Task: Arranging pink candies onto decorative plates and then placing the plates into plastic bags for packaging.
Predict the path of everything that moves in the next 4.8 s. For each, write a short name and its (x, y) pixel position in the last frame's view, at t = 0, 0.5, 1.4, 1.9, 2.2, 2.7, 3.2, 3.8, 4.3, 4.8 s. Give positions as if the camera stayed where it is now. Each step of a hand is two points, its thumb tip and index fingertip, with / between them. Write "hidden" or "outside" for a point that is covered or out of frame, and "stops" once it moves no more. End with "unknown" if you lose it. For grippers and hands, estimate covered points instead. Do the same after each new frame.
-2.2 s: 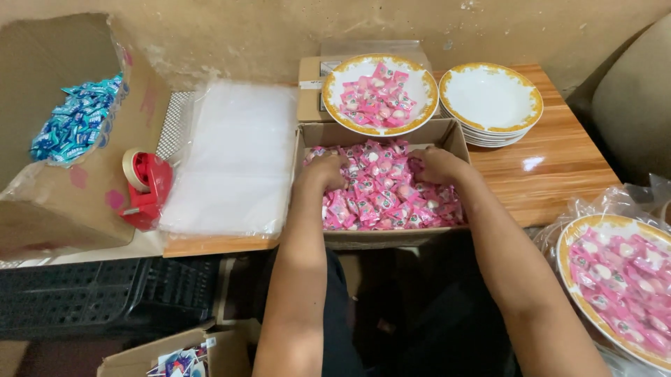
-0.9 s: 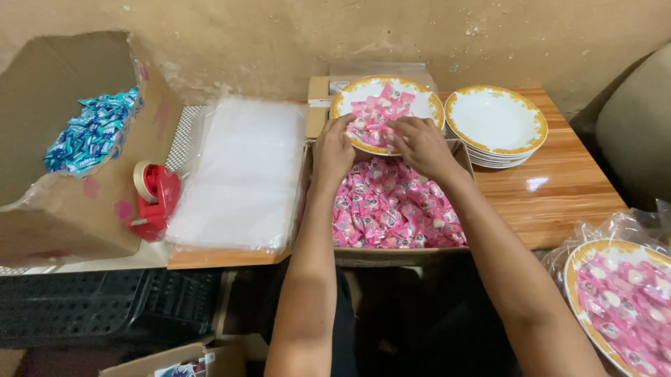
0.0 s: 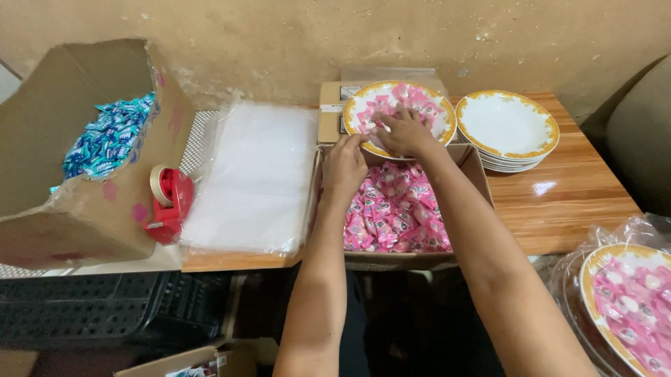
left hand: (356, 152)/(368, 142) (362, 182)/(369, 173) (344, 178)/(356, 170) (355, 139)/(364, 132) (357, 177)/(364, 165) (369, 185)/(374, 175) (371, 141)/(380, 128) (360, 189)/(368, 177) (362, 192)/(372, 184) (354, 148)/(360, 139)
right hand: (375, 131)/(374, 117) (444, 167)/(437, 167) (447, 176)/(436, 163) (451, 144)/(446, 135) (423, 183)/(424, 162) (434, 182)/(429, 174) (456, 144)/(443, 124) (433, 190)/(421, 171) (433, 177)/(422, 170) (454, 154)/(447, 135)

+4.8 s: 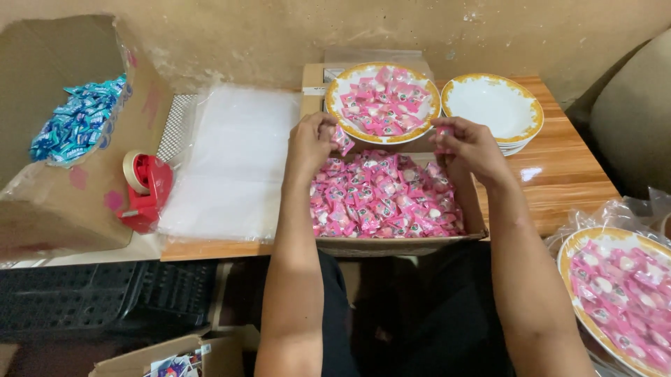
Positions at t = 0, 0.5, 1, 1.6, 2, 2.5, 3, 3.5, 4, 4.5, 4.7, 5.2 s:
left hand: (335, 134)/(341, 125) (328, 130)/(336, 126) (361, 181)/(363, 170) (359, 128)/(366, 119) (340, 122)/(350, 117) (337, 141)/(344, 142) (350, 176)/(358, 170) (346, 174)/(355, 171) (335, 179)/(341, 172) (358, 127)/(358, 108) (342, 121)/(347, 106) (360, 179)/(359, 162)
right hand: (437, 140)/(431, 121) (456, 125)/(445, 114) (409, 175)/(408, 172) (425, 121)/(419, 112) (373, 124)/(367, 113) (355, 114)/(355, 100) (409, 159)/(400, 162) (416, 176)/(413, 168) (411, 188)/(408, 180) (422, 124)/(423, 107) (431, 130)/(427, 119) (403, 179)/(398, 168)

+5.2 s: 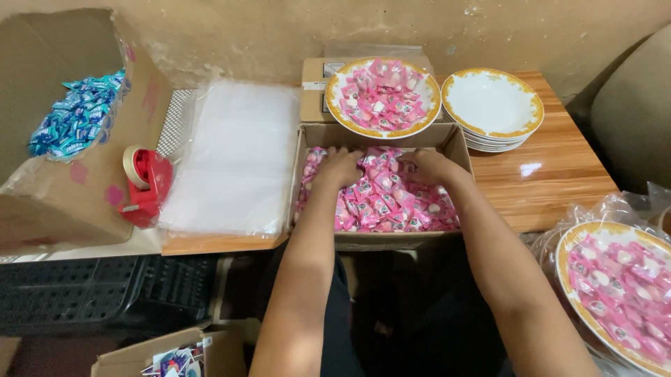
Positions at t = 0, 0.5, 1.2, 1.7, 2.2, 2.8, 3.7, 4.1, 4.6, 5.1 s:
handful of pink wrapped candies: hidden hidden hidden hidden hidden (382, 162) (389, 107) hidden hidden hidden
left hand: (362, 175)/(361, 157) (350, 163)/(349, 162) (326, 148)/(334, 142) (343, 167)/(345, 169) (350, 122)/(358, 121) (351, 164)/(357, 156) (366, 113)/(380, 90) (337, 114)/(348, 98) (337, 136)/(352, 139) (353, 178)/(359, 164)
right hand: (405, 175)/(400, 163) (422, 164)/(419, 156) (426, 163)/(420, 154) (420, 164)/(414, 154) (425, 128)/(423, 116) (420, 176)/(414, 166) (407, 110)/(394, 91) (361, 104)/(366, 89) (377, 112)/(373, 95) (400, 178)/(402, 158)

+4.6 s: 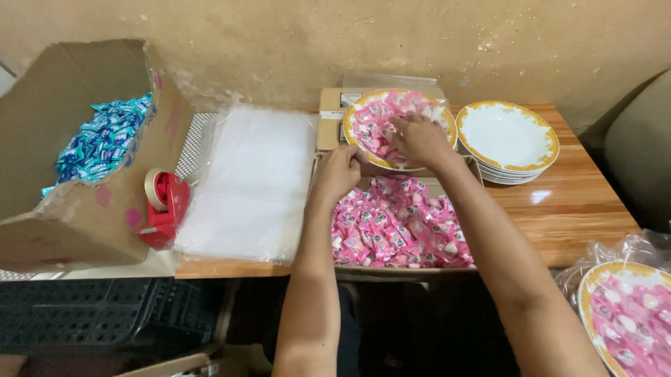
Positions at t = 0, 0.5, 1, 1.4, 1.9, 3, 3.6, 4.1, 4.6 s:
left hand: (354, 162)/(368, 166) (367, 202)/(373, 188) (356, 190)/(366, 187) (378, 153)/(392, 148) (347, 177)/(361, 179) (347, 181)/(358, 183) (368, 138)/(380, 123) (353, 150)/(363, 146) (355, 192)/(359, 184)
right hand: (392, 138)/(388, 122) (413, 203)/(416, 183) (423, 198)/(421, 186) (443, 149)/(437, 141) (446, 172)/(435, 171) (433, 192)/(432, 189) (402, 136)/(402, 122) (388, 134)/(383, 123) (436, 185)/(427, 187)

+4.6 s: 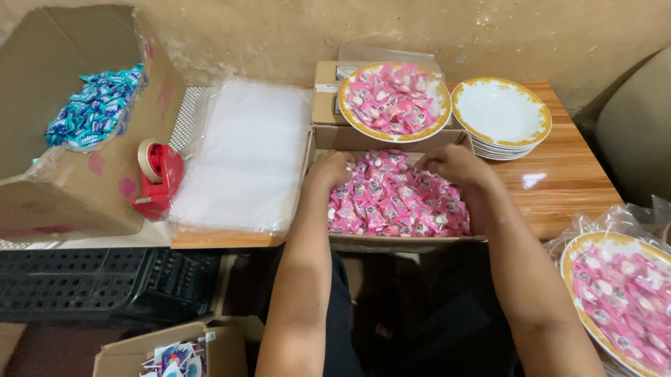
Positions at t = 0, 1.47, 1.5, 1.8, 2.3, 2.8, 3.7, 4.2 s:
left hand: (349, 172)/(354, 164) (352, 121)/(361, 109) (345, 123)/(354, 116) (358, 186)/(367, 174) (345, 157)/(353, 158) (379, 103)/(386, 90) (345, 181)/(352, 172) (352, 144)/(357, 124)
right hand: (429, 166)/(420, 167) (449, 134)/(438, 132) (445, 142)/(435, 140) (404, 190)/(402, 179) (439, 172)/(434, 170) (434, 109)/(433, 99) (415, 191)/(414, 182) (442, 154)/(436, 148)

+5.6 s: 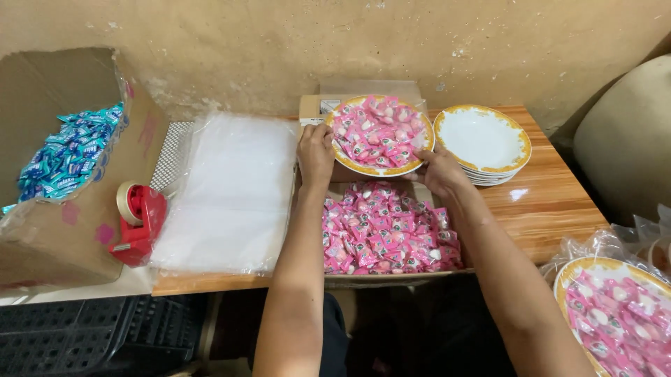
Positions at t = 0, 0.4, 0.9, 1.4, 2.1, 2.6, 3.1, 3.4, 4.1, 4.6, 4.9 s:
clear plastic bag: (369, 89) (367, 88) (372, 95) (368, 94) (382, 163) (384, 168) (383, 173) (383, 170) (381, 171) (383, 177) (380, 181)
left hand: (329, 137)/(331, 134) (332, 144)/(332, 142) (326, 157)/(326, 153) (330, 154)/(327, 147) (326, 192)/(336, 185) (331, 233)/(339, 229) (325, 237)/(332, 229) (319, 173)/(309, 157) (343, 168)/(330, 155) (346, 149)/(338, 152) (357, 162)/(339, 156)
right hand: (413, 149)/(418, 137) (413, 149)/(423, 141) (408, 154)/(419, 154) (404, 157)/(413, 147) (400, 150)/(413, 134) (403, 146)/(411, 136) (395, 232)/(387, 224) (480, 133)/(484, 145) (431, 151)/(434, 151) (415, 155)/(429, 156) (416, 172)/(419, 157)

